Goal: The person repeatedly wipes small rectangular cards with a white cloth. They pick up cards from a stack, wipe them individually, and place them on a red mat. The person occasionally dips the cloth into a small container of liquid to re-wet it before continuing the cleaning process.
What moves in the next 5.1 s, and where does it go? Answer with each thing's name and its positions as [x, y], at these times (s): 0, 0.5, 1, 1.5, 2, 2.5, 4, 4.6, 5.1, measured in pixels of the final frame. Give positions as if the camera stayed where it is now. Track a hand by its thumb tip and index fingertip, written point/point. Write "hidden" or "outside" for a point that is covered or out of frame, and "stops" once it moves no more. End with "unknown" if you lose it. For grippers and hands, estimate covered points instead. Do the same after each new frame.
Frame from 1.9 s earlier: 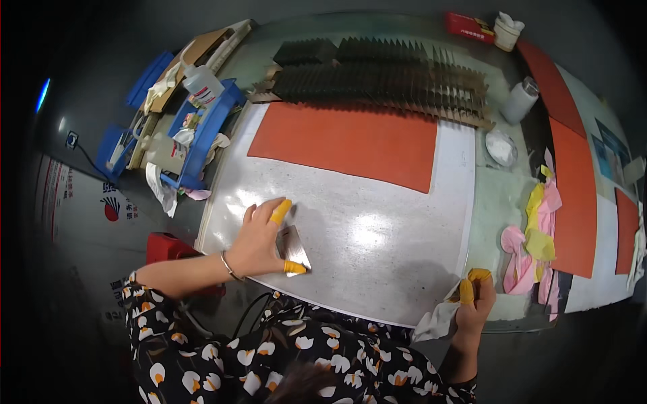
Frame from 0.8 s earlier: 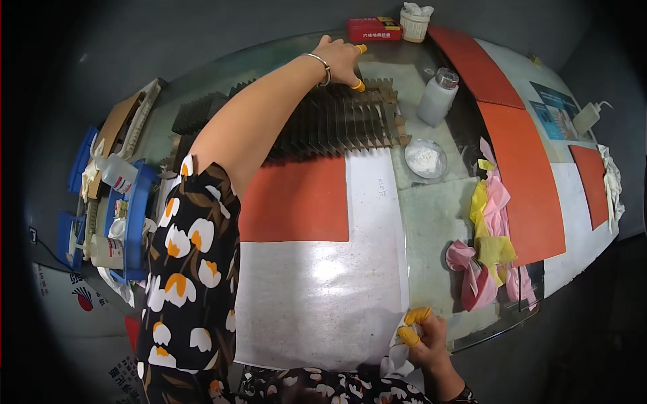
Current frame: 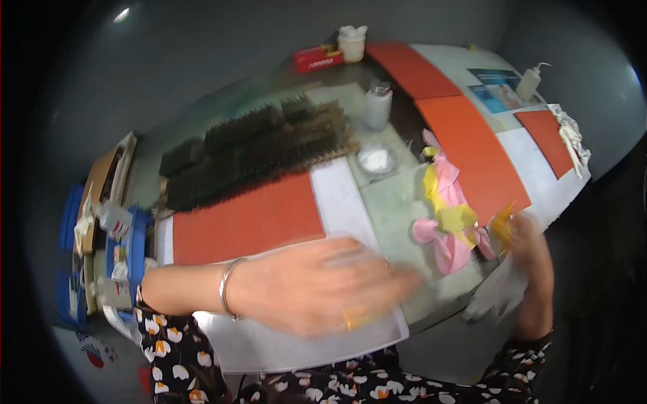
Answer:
white cloth pad with green face: [495, 291] [508, 240] [514, 191] stops
pink cloth pad: [441, 244] [441, 244] [431, 241] [293, 304] [293, 305] [305, 284] [362, 277] stops
left hand: [355, 299]/[388, 292] outside [261, 312]/[265, 292] [299, 288]/[304, 263] [298, 302]/[305, 305] [319, 311]/[327, 307] [282, 129]/[277, 109] [276, 135]/[276, 109] [267, 134]/[269, 108]
right hand: [496, 231]/[496, 219] [463, 186]/[460, 171] [432, 234]/[433, 228] [298, 285]/[295, 276] [287, 317]/[289, 266] [307, 285]/[297, 275] [334, 258]/[335, 261] [330, 260]/[331, 261] [329, 260]/[330, 261]

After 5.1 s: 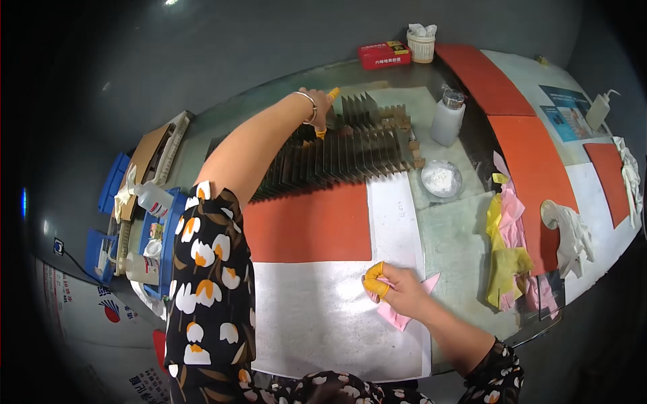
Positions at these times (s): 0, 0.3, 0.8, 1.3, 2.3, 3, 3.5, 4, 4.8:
pink cloth pad: [394, 311] [395, 310] [401, 304] [378, 277] [410, 306] [419, 310] [471, 303] [491, 97] [471, 112]
dark card with palm print: hidden hidden hidden hidden [320, 274] [305, 276] stops
dark card with palm print: hidden hidden hidden hidden hidden [300, 273] [284, 277] [278, 278] [278, 278]
dark card with palm print: hidden hidden hidden hidden hidden [265, 276] [258, 276] [251, 275] [250, 273]
dark card with palm print: hidden [322, 118] [247, 126] [223, 241] [305, 274] [229, 273] stops
left hand: [318, 134]/[322, 106] [310, 136]/[314, 109] [262, 161]/[242, 102] [233, 253]/[221, 222] [315, 299]/[311, 240] [247, 300]/[230, 246] [288, 295]/[282, 244] [266, 296]/[251, 256] [270, 308]/[252, 280]
right hand: [366, 285]/[367, 286] [367, 284]/[368, 285] [388, 269]/[387, 271] [380, 235]/[375, 235] [397, 285]/[401, 282] [398, 283]/[406, 282] [480, 265]/[484, 254] [484, 94]/[488, 88] [462, 89]/[460, 86]

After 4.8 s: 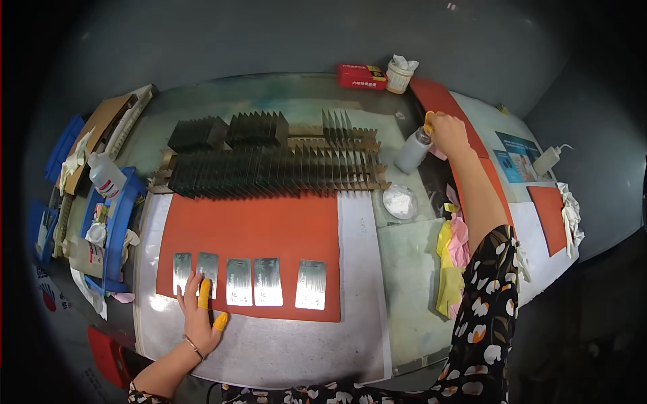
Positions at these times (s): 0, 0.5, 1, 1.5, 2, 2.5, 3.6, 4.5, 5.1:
pink cloth pad: [436, 147] [446, 165] [451, 218] [421, 219] [388, 293] [320, 250] [302, 284] [264, 295] [231, 272]
left hand: [225, 314]/[206, 282] [220, 314]/[204, 282] [221, 312]/[204, 280] [221, 310]/[205, 279] [172, 273]/[164, 250] [165, 249]/[166, 234] [168, 253]/[166, 238] [171, 252]/[168, 237] [178, 251]/[172, 235]
right hand: [433, 127]/[431, 123] [443, 160]/[449, 158] [414, 194]/[416, 191] [411, 217]/[417, 212] [334, 294]/[335, 290] [315, 264]/[320, 261] [269, 269]/[273, 264] [258, 285]/[259, 282] [229, 265]/[232, 260]

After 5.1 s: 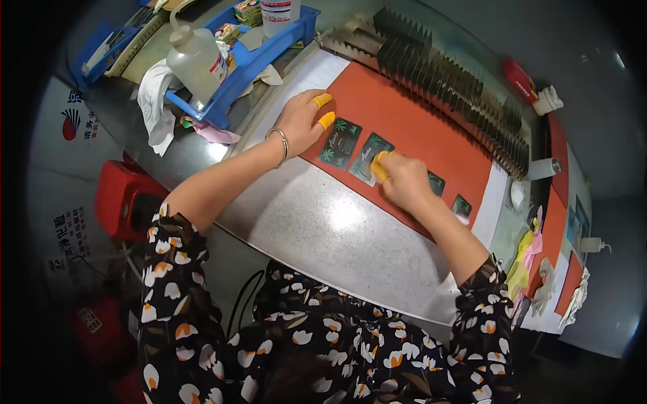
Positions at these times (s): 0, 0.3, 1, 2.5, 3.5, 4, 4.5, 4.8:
pink cloth pad: [382, 168] [375, 143] [365, 126] [339, 132] [562, 166] [557, 162] [525, 201] [532, 224]
left hand: [326, 117]/[328, 98] [324, 118]/[327, 100] [314, 111]/[331, 96] [313, 111]/[323, 94] [287, 108]/[304, 91] [289, 106]/[308, 90] [288, 102]/[306, 88] [286, 103]/[302, 89]
right hand: [386, 160]/[390, 157] [374, 147]/[375, 143] [359, 135]/[365, 132] [339, 142]/[336, 136] [562, 168]/[563, 165] [560, 162]/[560, 160] [527, 200]/[529, 198] [520, 194]/[522, 194]

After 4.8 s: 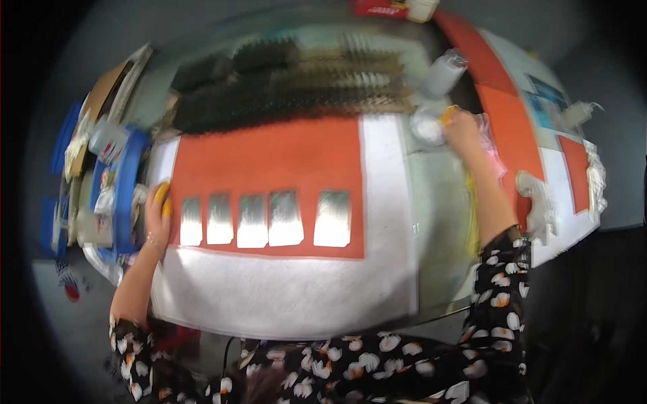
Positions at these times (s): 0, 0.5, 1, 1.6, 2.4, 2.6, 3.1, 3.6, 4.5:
pink cloth pad: [483, 143] [357, 205] [392, 216] [295, 186] [225, 206] [267, 223] [187, 192] [240, 239] [446, 237]
left hand: [165, 204]/[168, 186] [168, 200]/[171, 181] [169, 201]/[171, 184] [173, 197]/[173, 180] [180, 198]/[178, 180] [181, 200]/[178, 181] [185, 200]/[181, 182] [183, 193]/[180, 178] [306, 360]/[327, 349]
right hand: [446, 121]/[450, 119] [367, 196]/[369, 189] [349, 227]/[346, 221] [308, 190]/[304, 186] [243, 200]/[243, 194] [237, 217]/[236, 214] [209, 193]/[208, 189] [209, 253]/[210, 248] [439, 219]/[437, 220]

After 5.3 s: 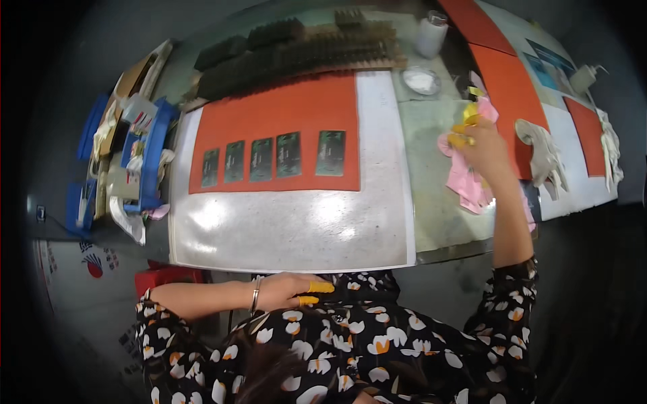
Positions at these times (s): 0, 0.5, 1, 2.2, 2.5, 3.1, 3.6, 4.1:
white cloth pad with green face: [543, 157] [539, 160] [313, 226] [240, 222] [252, 256] [151, 228] [136, 157] [126, 163]
yellowish translucent squeeze bottle: [123, 183] [123, 183] [123, 183] [123, 183] [123, 183] [123, 183] [132, 176] [137, 177]
left hand: [307, 305]/[330, 288] [305, 302]/[317, 291] [325, 233]/[319, 180] [268, 233]/[268, 198] [240, 256]/[228, 220] [138, 204]/[151, 191] [136, 178]/[121, 176] [140, 178]/[131, 174]
right hand: [461, 137]/[464, 130] [546, 138]/[546, 129] [335, 197]/[331, 178] [246, 203]/[240, 189] [252, 239]/[245, 238] [145, 208]/[141, 198] [123, 128]/[118, 125] [111, 135]/[106, 137]

